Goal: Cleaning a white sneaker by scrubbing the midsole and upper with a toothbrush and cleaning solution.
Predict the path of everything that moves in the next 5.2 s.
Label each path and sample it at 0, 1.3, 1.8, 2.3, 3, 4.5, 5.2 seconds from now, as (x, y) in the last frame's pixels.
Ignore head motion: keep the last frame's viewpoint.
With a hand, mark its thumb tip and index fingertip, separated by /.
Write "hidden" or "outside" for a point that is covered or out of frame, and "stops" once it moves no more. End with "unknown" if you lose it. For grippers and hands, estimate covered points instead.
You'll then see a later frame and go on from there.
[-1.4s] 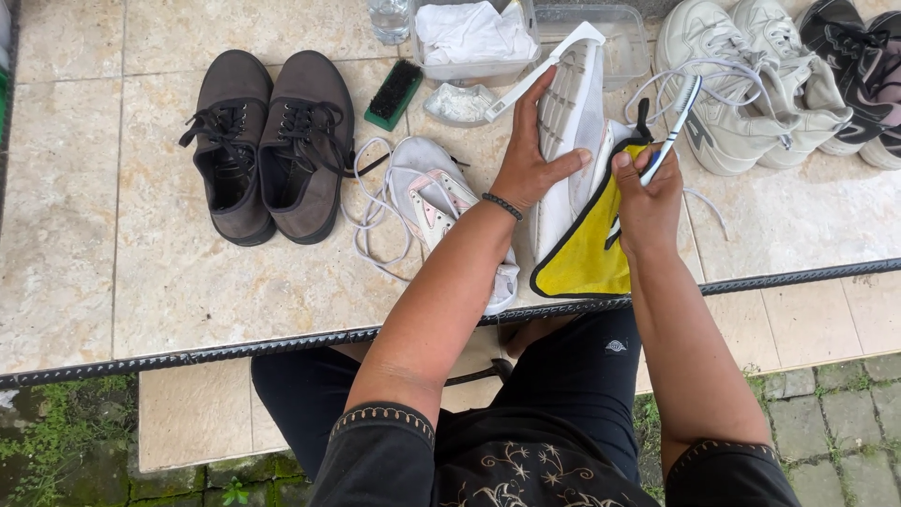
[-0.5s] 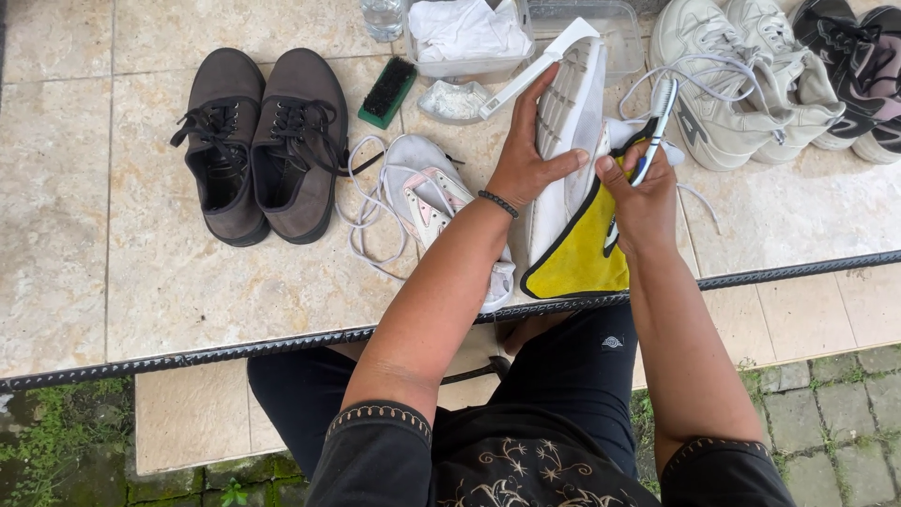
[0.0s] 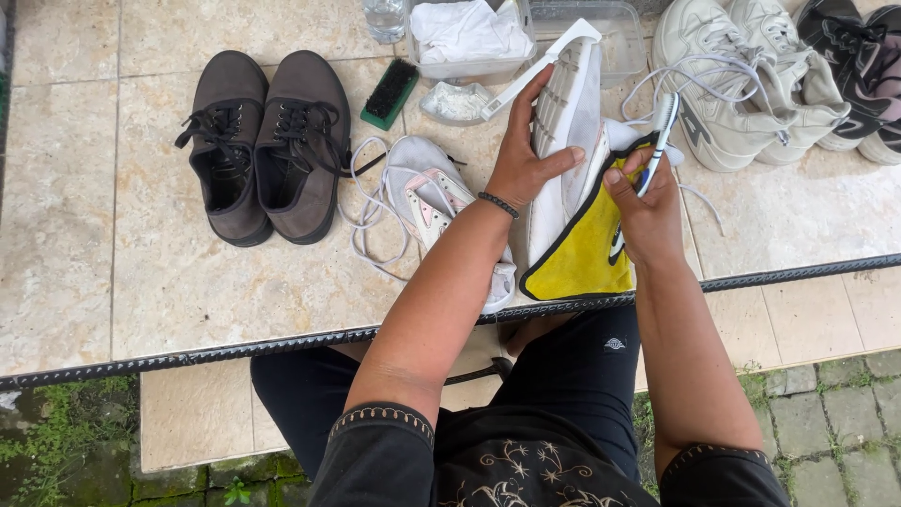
white sneaker with pink trim: (569, 146) (571, 148) (573, 150) (568, 143) (558, 141) (575, 165) (574, 159)
white and dark blue toothbrush: (649, 166) (656, 209) (662, 217) (676, 237) (721, 238) (594, 275) (590, 273)
yellow cloth with black edging: (586, 249) (592, 252) (593, 254) (608, 251) (652, 243) (612, 242) (612, 242)
left hand: (582, 150)/(548, 71) (581, 147)/(549, 70) (580, 147)/(547, 71) (572, 135)/(523, 64) (536, 116)/(483, 67) (579, 135)/(542, 77) (576, 134)/(533, 78)
right hand: (609, 171)/(629, 172) (619, 199)/(647, 213) (616, 209)/(651, 223) (633, 234)/(664, 246) (693, 225)/(709, 240) (592, 291)/(598, 261) (587, 292)/(597, 262)

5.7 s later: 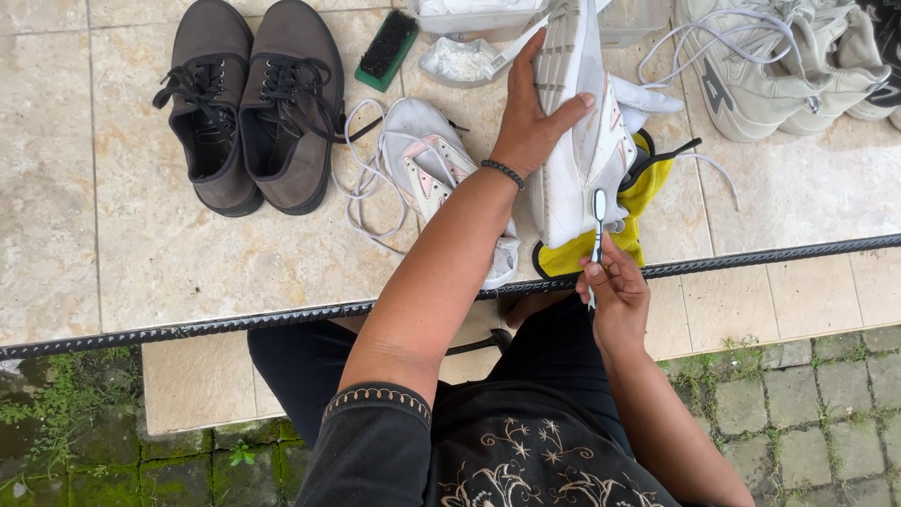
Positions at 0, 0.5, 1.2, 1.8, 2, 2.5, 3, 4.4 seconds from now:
white sneaker with pink trim: (581, 127) (584, 128) (580, 129) (580, 125) (580, 122) (575, 116) (572, 111) (567, 108)
white and dark blue toothbrush: (597, 246) (596, 244) (591, 269) (674, 255) (667, 189) (731, 203) (631, 205) (626, 194)
yellow cloth with black edging: (619, 217) (619, 217) (619, 217) (619, 217) (614, 223) (643, 216) (618, 209) (617, 210)
left hand: (586, 99)/(540, 34) (587, 100)/(543, 33) (584, 100)/(540, 35) (581, 96)/(534, 28) (580, 99)/(535, 26) (576, 90)/(518, 27) (578, 87)/(512, 26) (575, 89)/(508, 27)
right hand: (590, 267)/(604, 237) (587, 265)/(605, 233) (585, 287)/(598, 257) (630, 259)/(642, 239) (625, 198)/(647, 196) (685, 216)/(702, 209) (593, 219)/(608, 216) (596, 206)/(605, 212)

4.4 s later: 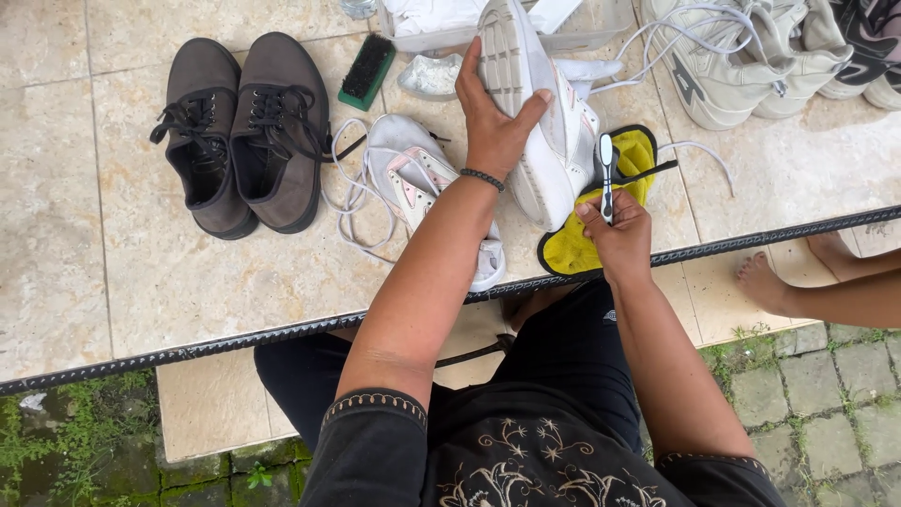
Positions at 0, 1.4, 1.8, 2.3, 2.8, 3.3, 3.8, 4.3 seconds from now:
white sneaker with pink trim: (539, 113) (540, 137) (534, 135) (541, 137) (534, 140) (531, 151) stops
white and dark blue toothbrush: (607, 190) (666, 103) (637, 127) (630, 95) (652, 95) (633, 33) (636, 22) (612, 13)
left hand: (544, 94)/(476, 41) (501, 120)/(523, 84) (497, 111)/(517, 80) (512, 116)/(531, 84) (496, 109)/(519, 79) (484, 116)/(506, 100) (497, 107)/(524, 88) (493, 79)/(524, 75)
right hand: (580, 204)/(588, 208) (650, 163)/(619, 105) (568, 176)/(590, 137) (561, 154)/(588, 114) (592, 121)/(600, 98) (573, 74)/(589, 41) (576, 60)/(588, 31) (559, 70)/(572, 38)

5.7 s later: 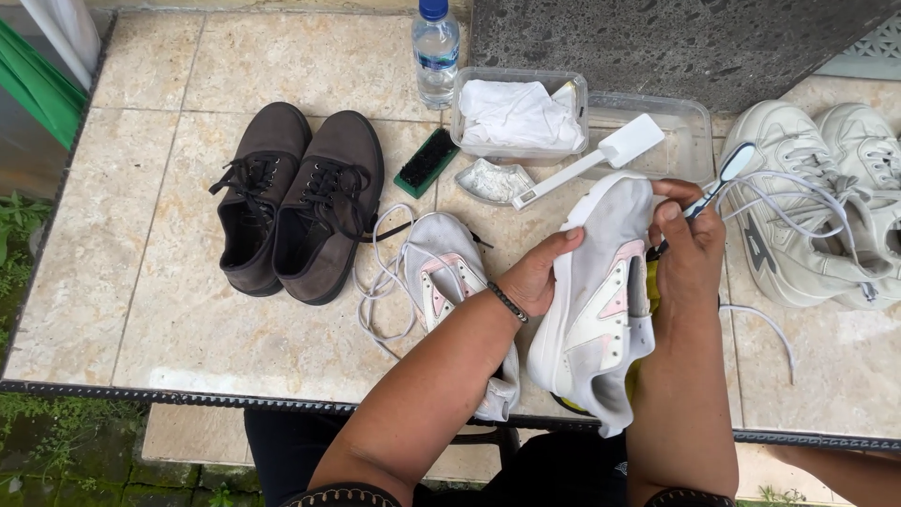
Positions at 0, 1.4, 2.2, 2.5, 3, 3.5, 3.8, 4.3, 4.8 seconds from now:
white sneaker with pink trim: (597, 293) (590, 287) (586, 275) (586, 276) (589, 280) stops
white and dark blue toothbrush: (703, 200) (733, 153) (675, 170) (687, 160) (728, 180) (700, 189) (675, 204) (693, 192) (707, 196)
left hand: (574, 232)/(595, 239) (561, 225)/(588, 225) (551, 216)/(585, 213) (553, 214)/(584, 212) (560, 212)/(588, 214) (571, 216)/(602, 226) (567, 211)/(602, 221) (560, 205)/(597, 208) (561, 203)/(602, 213)
right hand: (667, 203)/(659, 188) (722, 195)/(731, 166) (691, 217)/(689, 193) (705, 203)/(712, 188) (804, 199)/(793, 188) (743, 191)/(751, 187) (723, 199)/(729, 192) (744, 193)/(751, 190) (760, 196)/(777, 189)

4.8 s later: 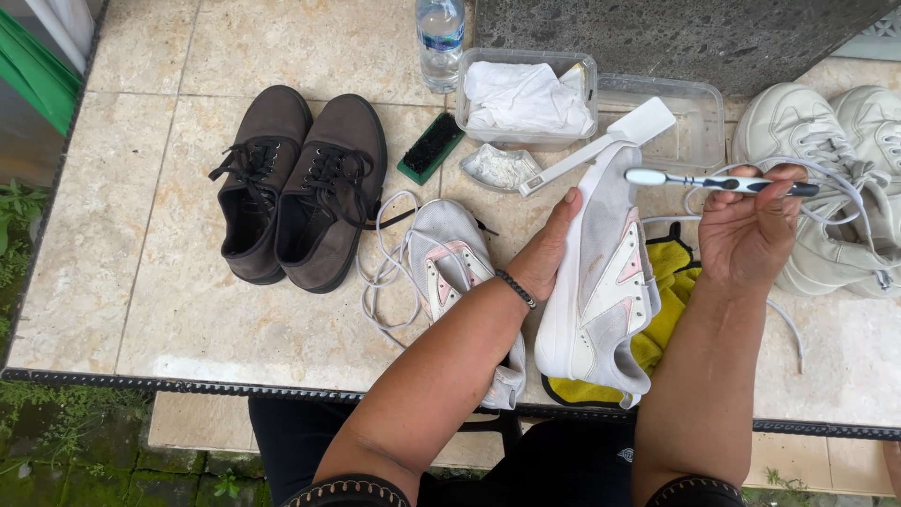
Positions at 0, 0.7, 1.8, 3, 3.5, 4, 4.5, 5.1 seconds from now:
white and dark blue toothbrush: (722, 183) (689, 186) (692, 196) (689, 194) (700, 180) (705, 176) (720, 177) (702, 202)
left hand: (571, 190)/(612, 201) (566, 205)/(620, 197) (612, 232)/(610, 186) (608, 225)/(610, 187) stops
right hand: (778, 183)/(796, 175) (740, 185)/(752, 175) (748, 185)/(755, 183) (744, 186)/(749, 180) (753, 181)/(770, 177) (761, 179)/(776, 176) (780, 181)/(798, 179) (758, 192)/(762, 188)

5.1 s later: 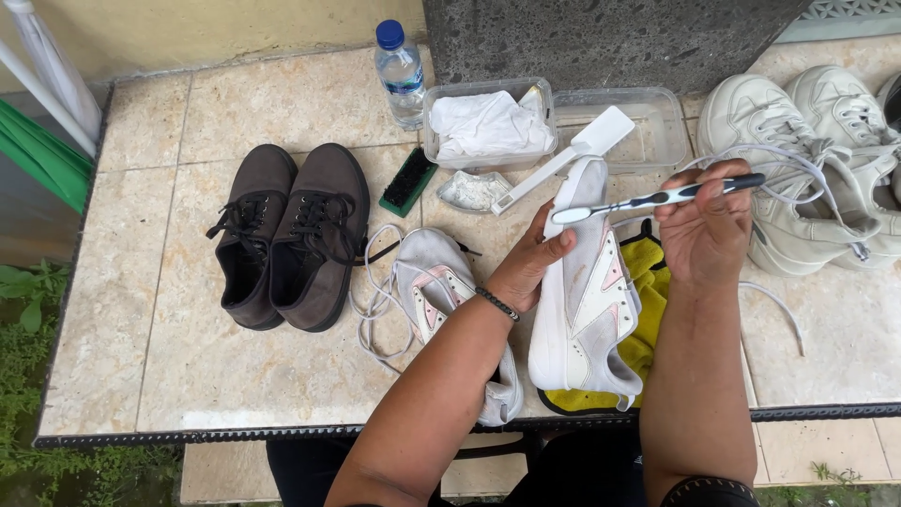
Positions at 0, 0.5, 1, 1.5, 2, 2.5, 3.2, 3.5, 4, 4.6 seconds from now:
white and dark blue toothbrush: (659, 199) (649, 189) (685, 159) (690, 191) (676, 176) (676, 182) (665, 177) (669, 180) (673, 202) (678, 176)
left hand: (570, 234)/(571, 196) (573, 236)/(577, 200) (559, 233)/(578, 202) (534, 217)/(580, 218) (544, 218)/(570, 214) (544, 220)/(569, 214) (542, 223)/(569, 217) (540, 222)/(568, 216) (533, 218)/(562, 210) (521, 210)/(568, 201)
right hand: (708, 183)/(712, 178) (693, 175)/(701, 171) (732, 165)/(743, 163) (741, 172)/(738, 165) (715, 176)/(730, 172) (712, 180)/(729, 180) (704, 181)/(713, 180) (707, 181)/(721, 181) (717, 189)/(717, 179) (722, 180)/(731, 175)

